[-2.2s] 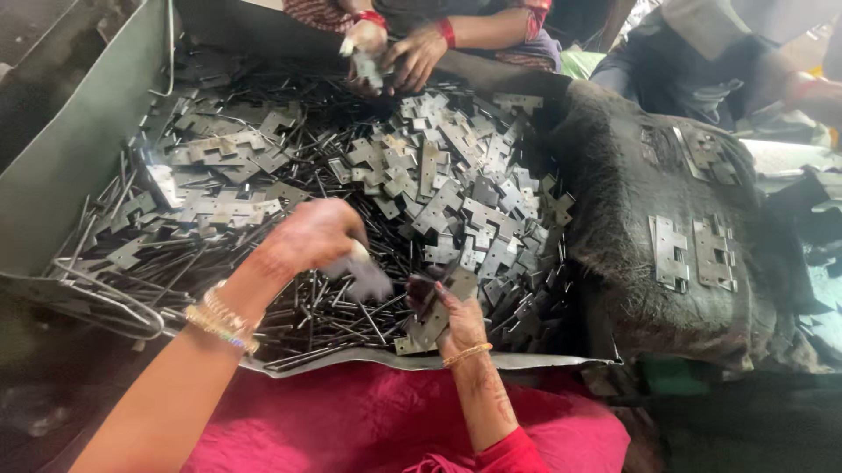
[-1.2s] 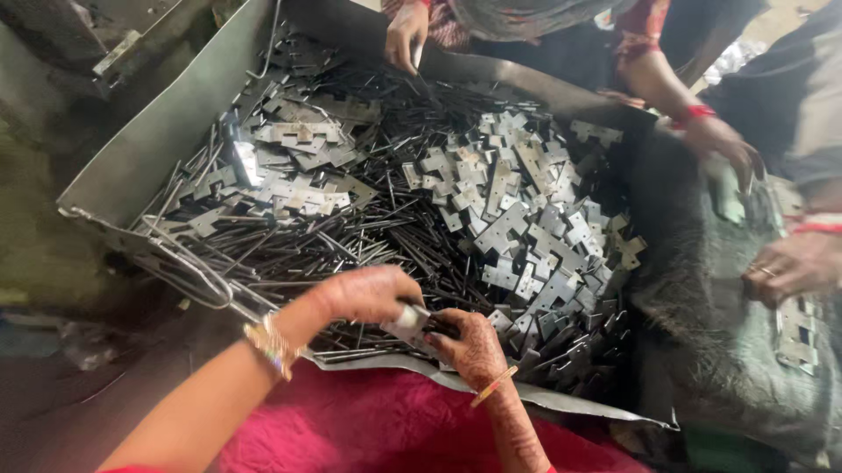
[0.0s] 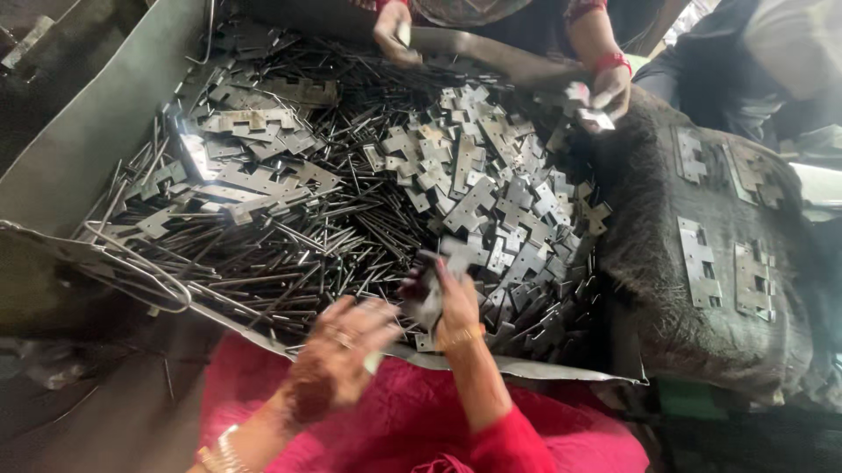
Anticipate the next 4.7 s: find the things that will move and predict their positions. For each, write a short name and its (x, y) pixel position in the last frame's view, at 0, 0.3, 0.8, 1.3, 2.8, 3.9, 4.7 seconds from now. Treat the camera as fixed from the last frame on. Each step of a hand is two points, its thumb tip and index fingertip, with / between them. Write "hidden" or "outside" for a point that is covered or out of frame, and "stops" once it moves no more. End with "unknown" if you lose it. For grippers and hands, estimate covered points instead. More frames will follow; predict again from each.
notched steel hinge leaf: (445, 276) (400, 248) (595, 273) (429, 316) (737, 244) (710, 264) (710, 264)
notched steel hinge leaf: hidden hidden hidden hidden (315, 182) (420, 298) (516, 314)
thin steel hinge pin: hidden hidden hidden hidden hidden (420, 298) (503, 321)
left hand: (379, 350)/(398, 326) (333, 298)/(340, 277) (469, 225)/(452, 225) (441, 266)/(442, 256) (289, 205)/(276, 196) (390, 312)/(389, 303) (436, 226)/(430, 222)
right hand: (438, 263)/(422, 258) (423, 254)/(421, 253) (604, 256)/(594, 244) (451, 286)/(428, 283) (731, 248)/(760, 262) (451, 281)/(414, 274) (515, 299)/(502, 286)

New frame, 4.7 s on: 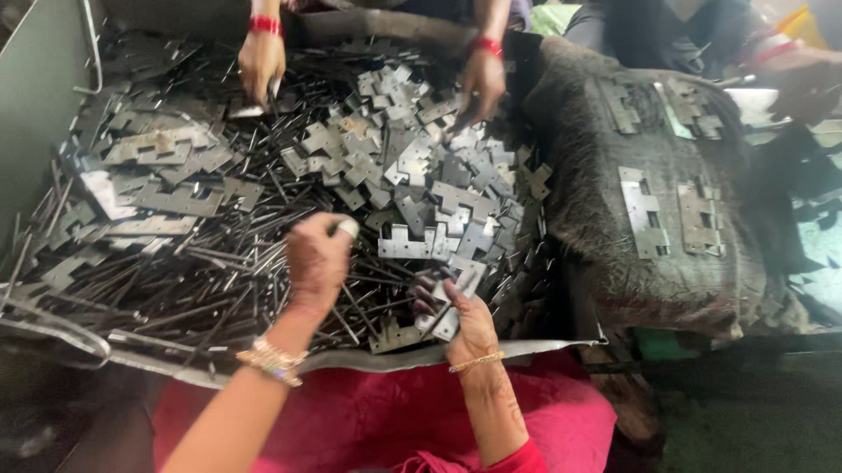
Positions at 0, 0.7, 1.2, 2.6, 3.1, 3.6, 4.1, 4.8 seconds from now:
notched steel hinge leaf: (454, 300) (452, 299) (456, 308) (445, 269) (633, 209) stops
notched steel hinge leaf: hidden hidden hidden hidden hidden (375, 243) (422, 256) (499, 231)
left hand: (354, 227)/(349, 223) (367, 238)/(371, 239) (353, 260)/(356, 248) (261, 209)/(260, 207) (265, 191)/(252, 207) (297, 319)/(291, 298) (327, 287)/(324, 273) (343, 265)/(341, 263)
right hand: (452, 284)/(439, 274) (447, 289)/(443, 275) (449, 295)/(444, 281) (464, 288)/(468, 280) (573, 204)/(582, 210) (377, 253)/(372, 255) (433, 252)/(432, 245) (498, 225)/(501, 221)

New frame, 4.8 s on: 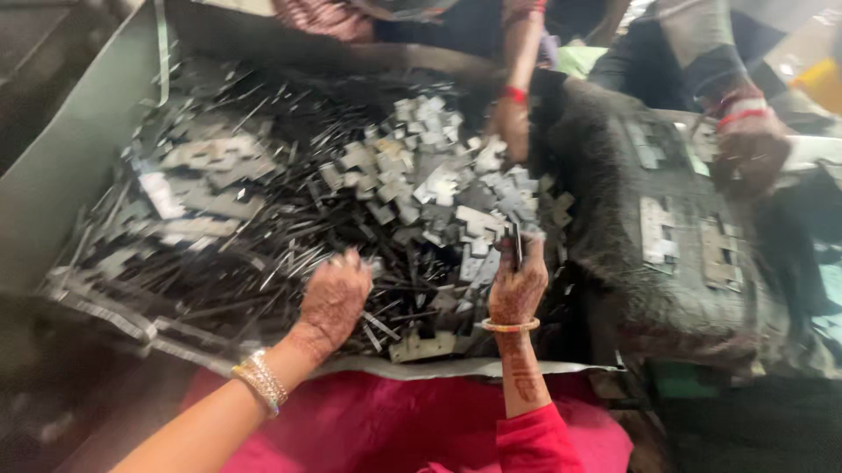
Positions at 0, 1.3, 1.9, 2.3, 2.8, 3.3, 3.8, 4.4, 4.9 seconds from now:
notched steel hinge leaf: (516, 247) (342, 315) (611, 226) (636, 240) (636, 240) hidden hidden hidden hidden
notched steel hinge leaf: hidden hidden hidden (360, 292) (338, 267) (569, 284) (438, 321) (316, 319) (535, 245)
notched steel hinge leaf: hidden hidden hidden hidden hidden hidden (402, 247) (338, 316) hidden
left hand: (360, 274)/(358, 272) (326, 306)/(324, 305) (233, 209)/(234, 202) (346, 256)/(349, 248) (275, 305)/(279, 296) (467, 230)/(471, 217) (398, 247)/(389, 236) (325, 328)/(326, 312) (169, 257)/(195, 232)
right hand: (514, 242)/(516, 238) (355, 323)/(354, 306) (608, 235)/(627, 239) (413, 307)/(406, 286) (372, 268)/(374, 269) (589, 269)/(581, 260) (441, 295)/(430, 287) (358, 292)/(370, 269) (554, 263)/(556, 259)

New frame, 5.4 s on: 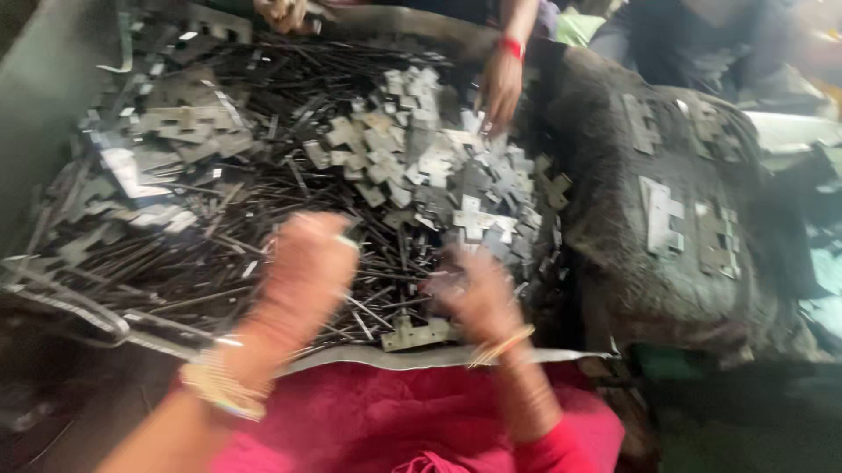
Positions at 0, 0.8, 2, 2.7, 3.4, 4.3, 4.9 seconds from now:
notched steel hinge leaf: (450, 276) (488, 240) (468, 304) (408, 319) (404, 324) (328, 312) (473, 252)
notched steel hinge leaf: hidden hidden (368, 230) (318, 229) stops
notched steel hinge leaf: hidden hidden hidden (284, 213) (282, 231) (345, 308) hidden
left hand: (331, 246)/(337, 230) (384, 258)/(385, 248) (356, 210)/(348, 201) (267, 179)/(268, 170) (261, 218)/(253, 194) (326, 315)/(332, 302) (261, 188)/(247, 175)
right hand: (451, 282)/(463, 246) (486, 245)/(497, 254) (473, 286)/(459, 276) (434, 286)/(415, 290) (410, 295)/(397, 289) (366, 310)/(366, 279) (492, 282)/(501, 267)

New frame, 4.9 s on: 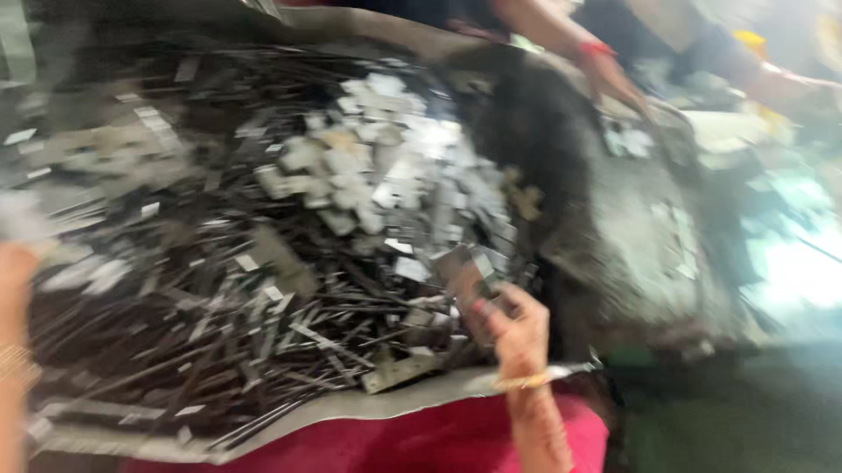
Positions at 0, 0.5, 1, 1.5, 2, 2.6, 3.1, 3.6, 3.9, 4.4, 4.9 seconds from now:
notched steel hinge leaf: (467, 282) (667, 270) (667, 270) (667, 270) (667, 270) hidden hidden hidden hidden hidden hidden
notched steel hinge leaf: hidden (279, 326) (342, 264) (442, 285) (376, 340) (313, 337) (516, 243) (663, 265) stops
notched steel hinge leaf: hidden hidden hidden hidden hidden hidden hidden (327, 271) (403, 299) (332, 261) (333, 335)
notched steel hinge leaf: (283, 260) (283, 260) (283, 260) (315, 268) (362, 332) hidden hidden hidden hidden hidden hidden
left hand: (229, 213)/(214, 198) (251, 321)/(248, 292) (236, 354)/(237, 332) (301, 248)/(312, 238) (333, 342)/(329, 331) (289, 355)/(290, 329) (150, 268)/(139, 262) (306, 316)/(314, 296) (313, 377)/(314, 360) (264, 346)/(265, 335) (252, 283)/(253, 273)
right hand: (484, 307)/(492, 290) (573, 276)/(583, 258) (364, 285)/(365, 278) (434, 280)/(421, 289) (401, 305)/(375, 306) (350, 317)/(362, 291) (535, 271)/(530, 269) (532, 270)/(516, 292) (393, 278)/(378, 278) (349, 278)/(349, 274) (338, 337)/(333, 295)

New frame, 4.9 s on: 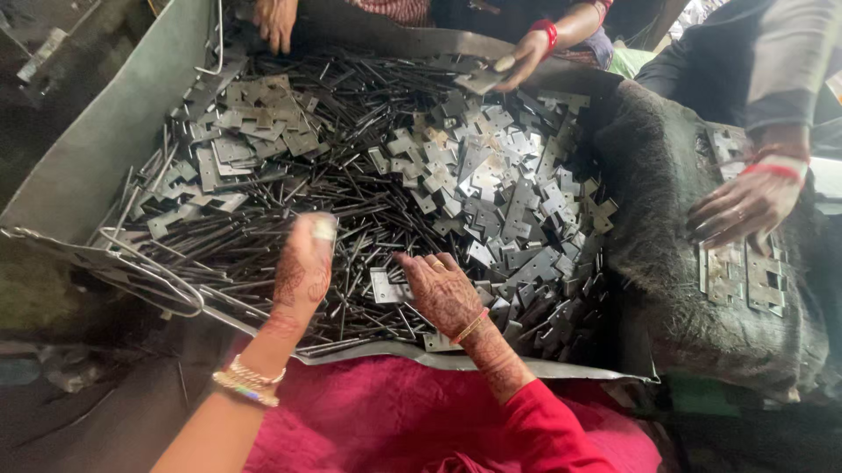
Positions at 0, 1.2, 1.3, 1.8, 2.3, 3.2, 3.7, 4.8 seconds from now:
notched steel hinge leaf: (391, 285) (625, 362) (617, 367) (608, 358) (592, 344) hidden hidden hidden
thin steel hinge pin: hidden (608, 362) (594, 367) (590, 364) (576, 345) hidden hidden hidden
left hand: (331, 230)/(331, 223) (497, 319)/(481, 283) (494, 315)/(482, 278) (422, 232)/(413, 210) (522, 319)/(498, 308) (213, 281)/(140, 289) (105, 280)/(111, 277) (171, 270)/(132, 274)
right hand: (393, 289)/(395, 249) (648, 346)/(634, 333) (638, 351)/(625, 337) (631, 343)/(617, 328) (607, 337)/(600, 320) (477, 282)/(484, 265) (298, 314)/(297, 288) (221, 143)/(219, 127)

